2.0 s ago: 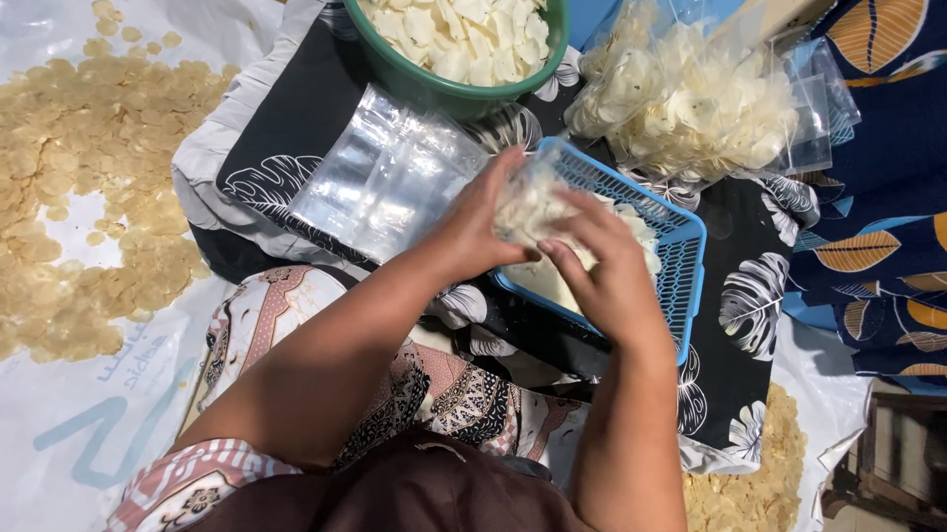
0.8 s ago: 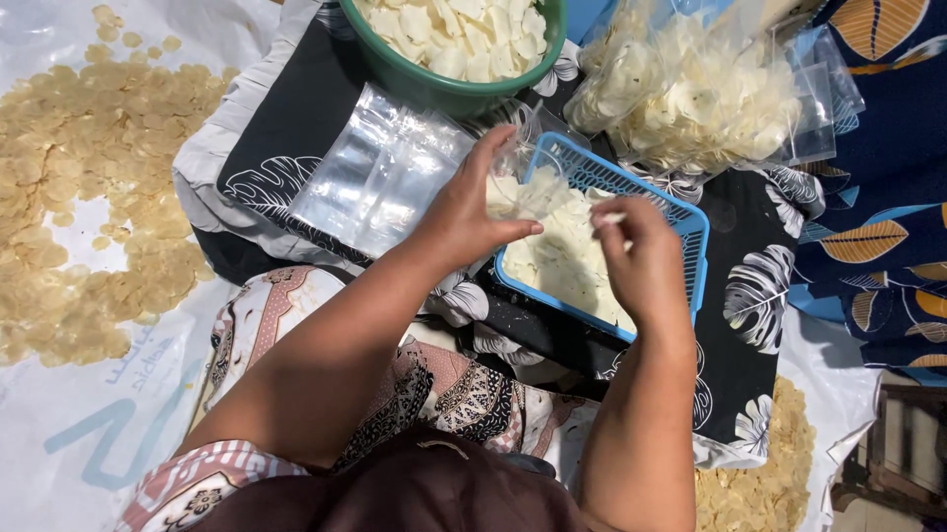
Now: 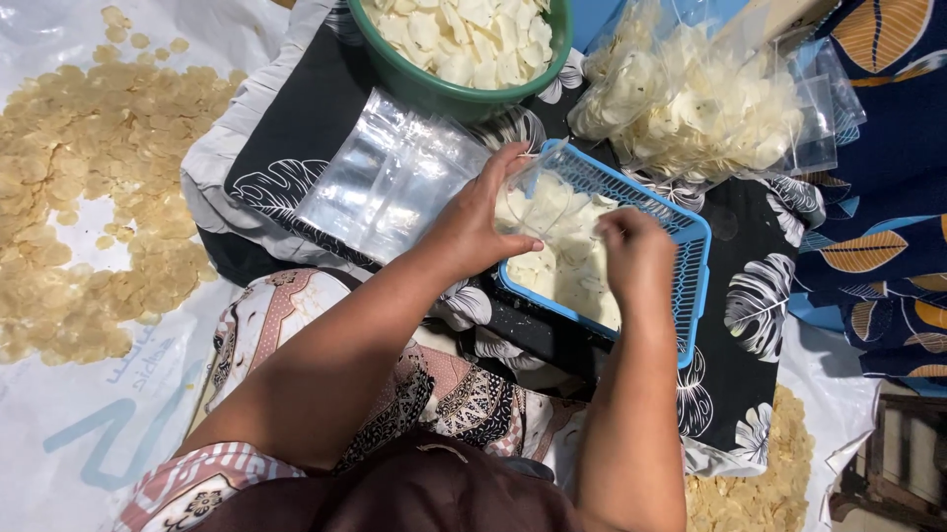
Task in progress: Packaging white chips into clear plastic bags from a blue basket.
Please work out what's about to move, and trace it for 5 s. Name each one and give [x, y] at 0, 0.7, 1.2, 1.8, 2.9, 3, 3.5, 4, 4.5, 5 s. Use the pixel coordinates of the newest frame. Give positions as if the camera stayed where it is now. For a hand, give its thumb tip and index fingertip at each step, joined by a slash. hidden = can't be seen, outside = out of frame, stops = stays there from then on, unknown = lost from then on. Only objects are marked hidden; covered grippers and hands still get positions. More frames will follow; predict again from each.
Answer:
clear plastic bag partly filled with chips: [537, 201] [537, 203] [539, 205] [543, 210] [543, 209] [545, 211] [543, 214] [542, 220] [488, 225] [513, 179]
left hand: [532, 255]/[520, 148] [537, 255]/[530, 151] [536, 258]/[529, 155] [539, 261]/[534, 160] [540, 259]/[534, 156] [540, 260]/[533, 157] [538, 263]/[533, 162] [538, 269]/[538, 165] [533, 286]/[554, 181] [541, 220]/[501, 131]
right hand: [607, 228]/[600, 225] [566, 297]/[578, 277] [561, 270]/[558, 271] [650, 202]/[645, 206] [578, 298]/[591, 280] [576, 301]/[582, 277] [631, 223]/[632, 215] [563, 244]/[567, 207] [534, 278]/[530, 253] [564, 283]/[563, 258]

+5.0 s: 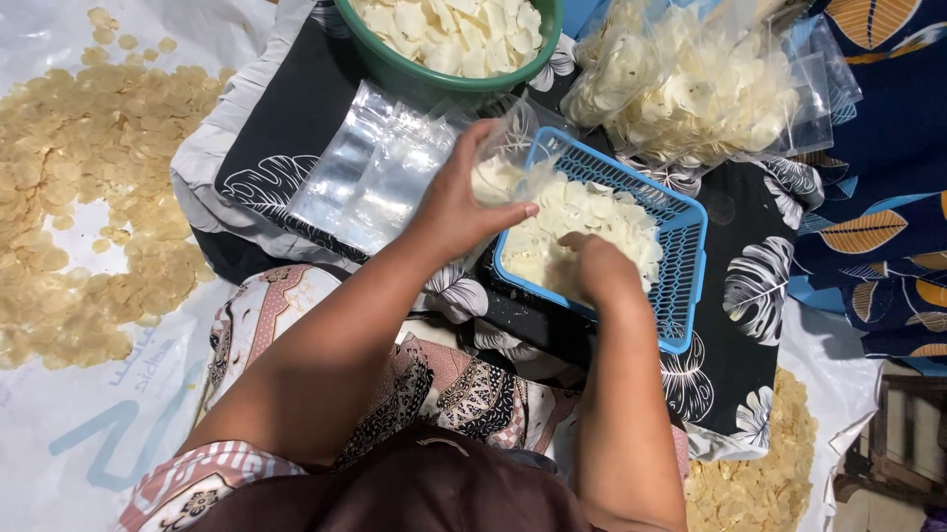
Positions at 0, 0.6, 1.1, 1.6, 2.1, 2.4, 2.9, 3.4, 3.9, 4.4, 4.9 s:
clear plastic bag partly filled with chips: [507, 171] [515, 183] [540, 204] [540, 208] [538, 207] [538, 209] [541, 208] [539, 200] [533, 200] [537, 205] [539, 205]
left hand: [536, 212]/[494, 123] [537, 234]/[508, 134] [539, 259]/[530, 150] [541, 261]/[529, 151] [539, 260]/[529, 151] [539, 261]/[530, 152] [540, 261]/[530, 155] [543, 257]/[529, 146] [549, 252]/[525, 147] [542, 263]/[530, 158] [545, 258]/[531, 157]
right hand: [563, 275]/[561, 251] [586, 245]/[589, 222] [610, 202]/[621, 171] [546, 257]/[550, 212] [549, 263]/[549, 244] [580, 240]/[577, 236] [612, 187]/[614, 169] [627, 221]/[627, 205] [602, 228]/[593, 220] [613, 197]/[618, 183] [596, 214]/[596, 207]

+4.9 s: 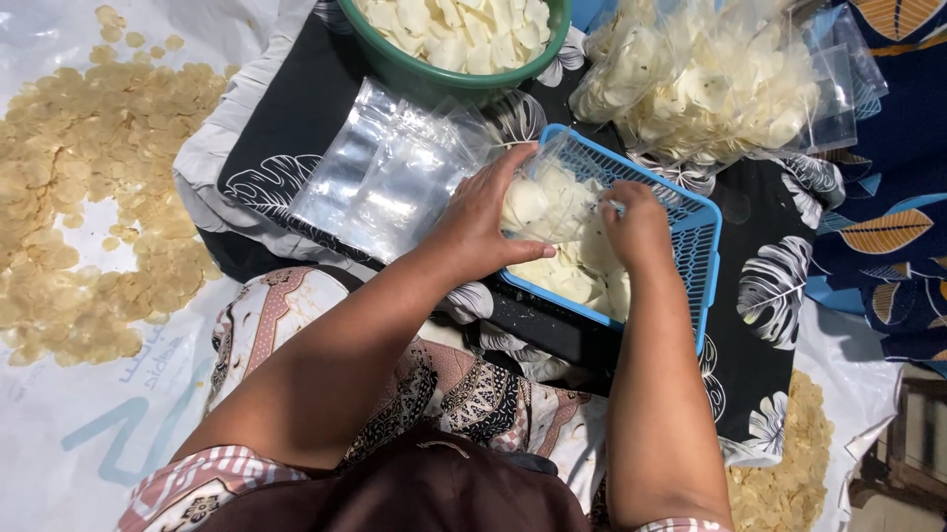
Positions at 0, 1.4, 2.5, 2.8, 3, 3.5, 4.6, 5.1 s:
clear plastic bag partly filled with chips: [543, 198] [535, 191] [516, 176] [519, 180] [520, 181] [535, 191] [514, 160] [511, 164]
left hand: [550, 253]/[534, 148] [547, 249]/[517, 130] [545, 227]/[508, 129] [542, 230]/[518, 140] [542, 231]/[511, 137] [543, 250]/[520, 145] [536, 206]/[486, 113] [533, 211]/[485, 115]
right hand: [605, 206]/[604, 198] [658, 168]/[627, 141] [545, 246]/[548, 245] [523, 265]/[537, 228] [528, 267]/[538, 250] [634, 178]/[634, 171] [549, 254]/[553, 210] [547, 256]/[540, 242]

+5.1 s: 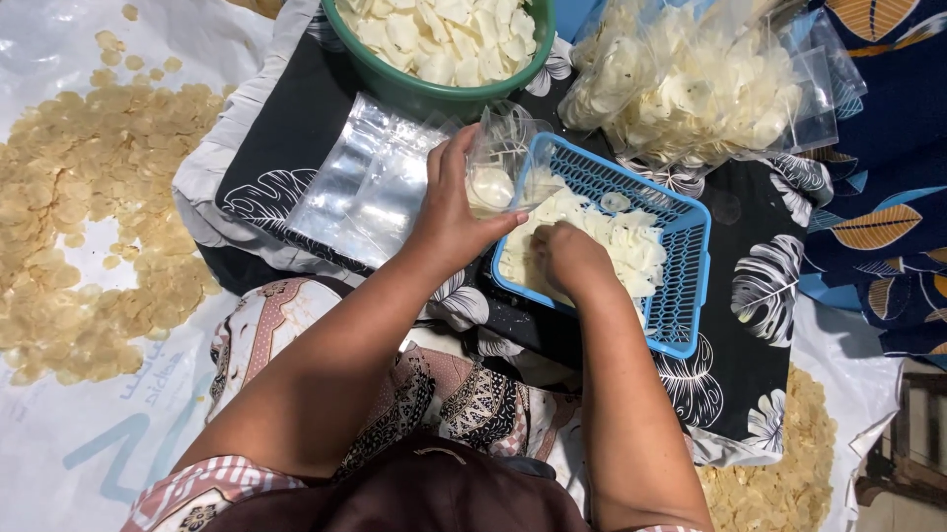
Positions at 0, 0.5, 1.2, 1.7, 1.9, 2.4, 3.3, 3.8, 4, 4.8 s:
clear plastic bag partly filled with chips: [503, 171] [507, 175] [512, 181] [508, 180] [502, 174] [506, 176] [516, 186] stops
left hand: [525, 218]/[477, 125] [527, 221]/[482, 128] [524, 231]/[486, 134] [525, 229]/[481, 126] [523, 219]/[475, 124] [527, 225]/[480, 130] [527, 234]/[494, 133] stops
right hand: [542, 261]/[534, 248] [550, 255]/[543, 244] [615, 181]/[624, 169] [598, 183]/[588, 155] [562, 244]/[562, 221] [544, 271]/[543, 262] [626, 186]/[614, 162] [545, 251]/[540, 247] [564, 237]/[560, 232] [614, 213]/[616, 213]

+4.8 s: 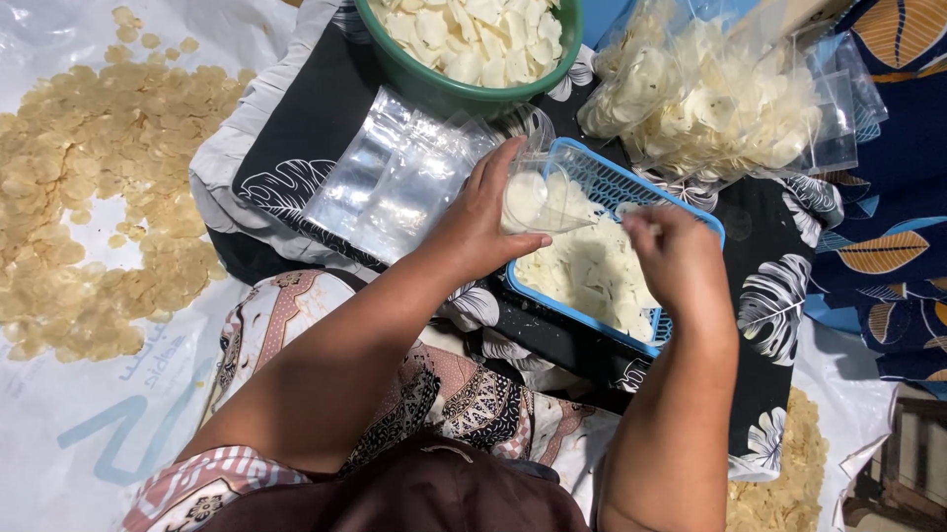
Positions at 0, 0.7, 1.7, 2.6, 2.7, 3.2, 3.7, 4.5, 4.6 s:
right hand: [630, 226]/[632, 226] [591, 275]/[582, 269] [607, 243]/[604, 217] [550, 277]/[560, 254] [556, 271]/[558, 259] [667, 193]/[675, 188] [647, 203]/[638, 186] [594, 229]/[596, 213] [618, 201]/[617, 191]

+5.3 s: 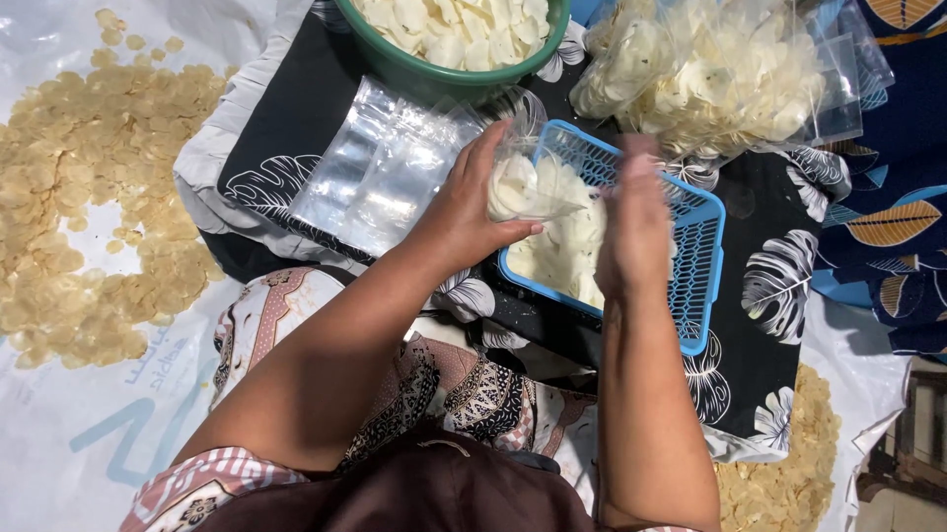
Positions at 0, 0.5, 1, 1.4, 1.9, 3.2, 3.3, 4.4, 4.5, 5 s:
clear plastic bag partly filled with chips: [530, 182] [526, 182] [512, 154] [521, 171] [529, 182] [523, 174] [521, 178] [527, 194] [527, 196] [513, 175]
left hand: [540, 233]/[507, 125] [534, 235]/[499, 122] [532, 201]/[483, 111] [536, 224]/[494, 126] [539, 232]/[512, 127] [533, 222]/[494, 125] [534, 225]/[495, 126] [531, 247]/[513, 138] [535, 249]/[512, 138] [532, 229]/[490, 129]
right hand: [626, 153]/[619, 147] [603, 178]/[556, 163] [556, 289]/[572, 266] [578, 247]/[576, 248] [662, 159]/[665, 147] [606, 243]/[589, 225] [596, 242]/[576, 221] [554, 199]/[539, 168] [586, 185]/[566, 152] [582, 223]/[578, 202]

